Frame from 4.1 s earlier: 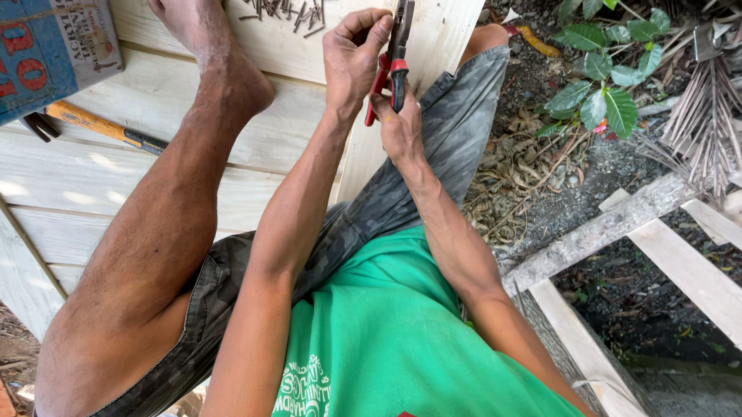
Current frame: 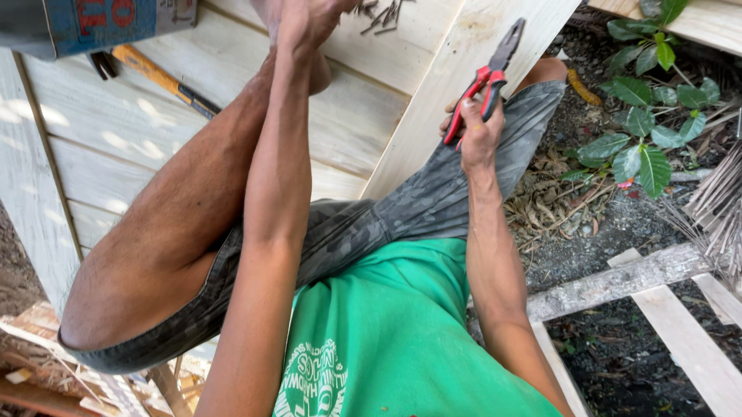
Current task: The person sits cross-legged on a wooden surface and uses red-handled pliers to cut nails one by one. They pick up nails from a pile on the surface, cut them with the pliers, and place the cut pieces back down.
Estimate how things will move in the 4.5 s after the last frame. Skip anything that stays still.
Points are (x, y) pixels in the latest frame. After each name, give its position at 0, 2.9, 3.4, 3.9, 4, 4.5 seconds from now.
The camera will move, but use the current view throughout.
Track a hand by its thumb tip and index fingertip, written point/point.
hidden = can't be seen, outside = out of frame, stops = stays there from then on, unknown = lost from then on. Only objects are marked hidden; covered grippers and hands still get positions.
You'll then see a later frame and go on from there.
red-handled pliers: (488, 78) (499, 84) (489, 88) (491, 86) (479, 87) (461, 76)
right hand: (470, 97)/(472, 84) (481, 98)/(467, 100) (472, 100)/(459, 102) (467, 103)/(459, 99) (459, 106)/(454, 97) (436, 100)/(445, 84)

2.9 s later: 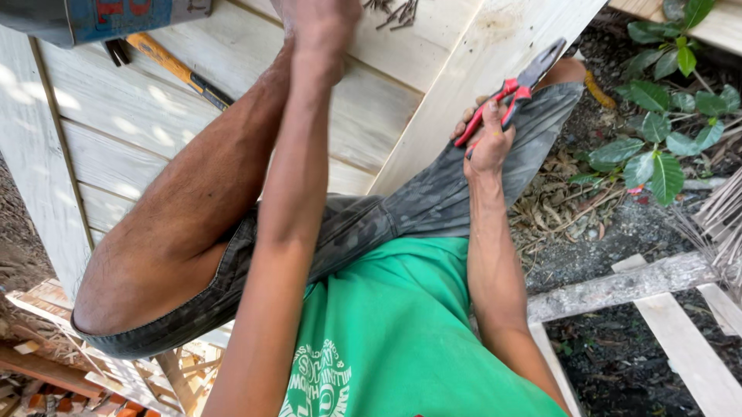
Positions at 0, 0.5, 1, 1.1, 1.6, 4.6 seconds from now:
red-handled pliers: (515, 89) (505, 92) (507, 91) (495, 92) (477, 80) (499, 89)
right hand: (497, 102)/(481, 103) (487, 104)/(473, 105) (482, 107)/(473, 103) (473, 110)/(468, 100) (450, 104)/(460, 87) (478, 103)/(467, 98)

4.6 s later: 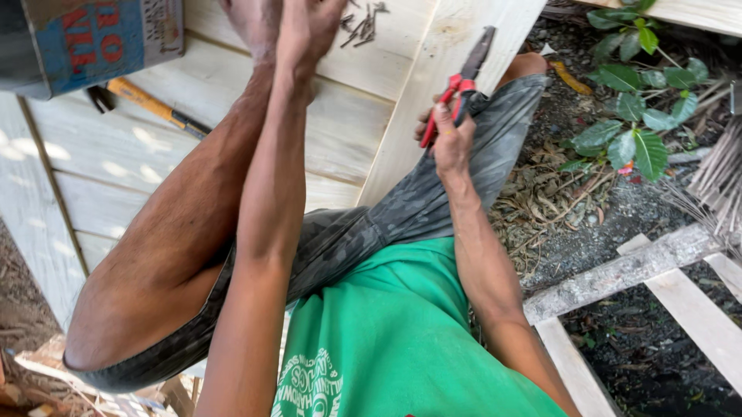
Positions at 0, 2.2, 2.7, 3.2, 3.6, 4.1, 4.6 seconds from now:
red-handled pliers: (461, 85) (449, 85) (441, 81) (442, 84) (445, 86) (440, 85) (438, 61)
small rusty nail: hidden hidden hidden hidden (310, 29) (306, 27) (437, 22)
right hand: (443, 100)/(433, 98) (436, 103)/(427, 100) (427, 97)/(422, 93) (429, 103)/(423, 96) (431, 104)/(424, 100) (424, 103)/(420, 97) (416, 83)/(421, 68)

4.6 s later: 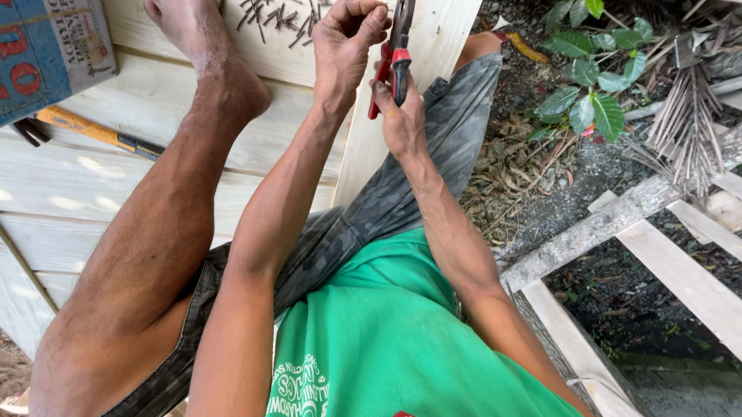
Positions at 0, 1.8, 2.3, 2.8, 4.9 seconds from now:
red-handled pliers: (395, 56) (411, 70) (400, 75) (401, 79) (530, 79)
left hand: (383, 15)/(383, 13) outside (256, 10)/(254, 8) (292, 8)/(287, 2) (429, 39)/outside
right hand: (376, 81)/(379, 63) (399, 84)/(392, 89) (388, 92)/(381, 99) (388, 98)/(385, 89) (533, 60)/(522, 60)

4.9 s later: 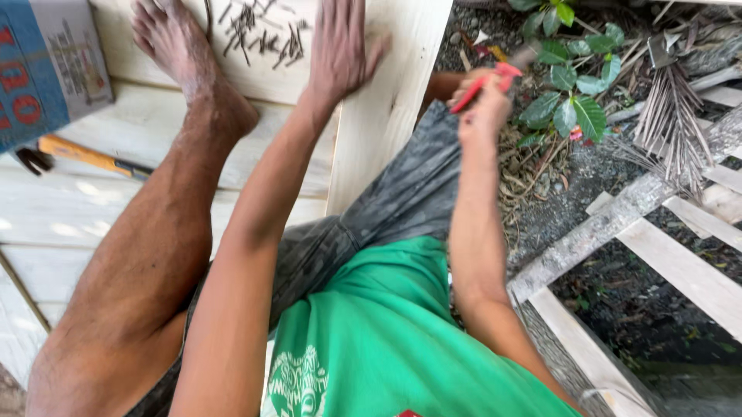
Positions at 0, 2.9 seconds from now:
red-handled pliers: (496, 80) (368, 75)
right hand: (496, 62)/(487, 63) (357, 115)/(362, 77)

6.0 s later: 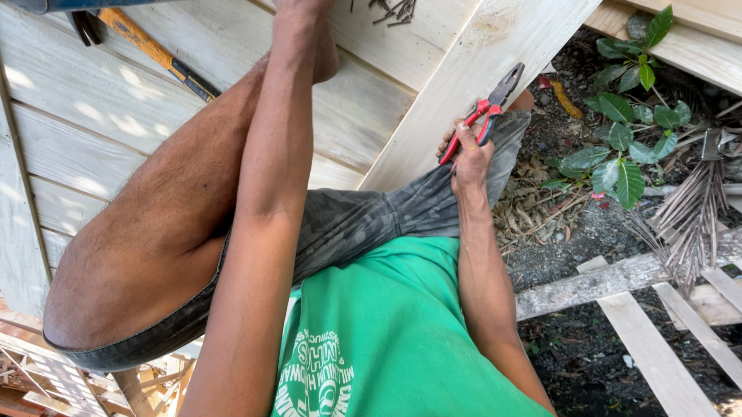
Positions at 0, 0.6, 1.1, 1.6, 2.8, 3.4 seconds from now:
red-handled pliers: (488, 109) (489, 101) (488, 106) (480, 100) (480, 98) (505, 108)
small rusty nail: hidden hidden hidden (488, 61) (479, 60) (511, 79)
right hand: (463, 122)/(456, 123) (465, 116)/(457, 117) (468, 122)/(460, 116) (458, 121)/(472, 96) (461, 118)/(475, 98) (477, 124)/(491, 110)

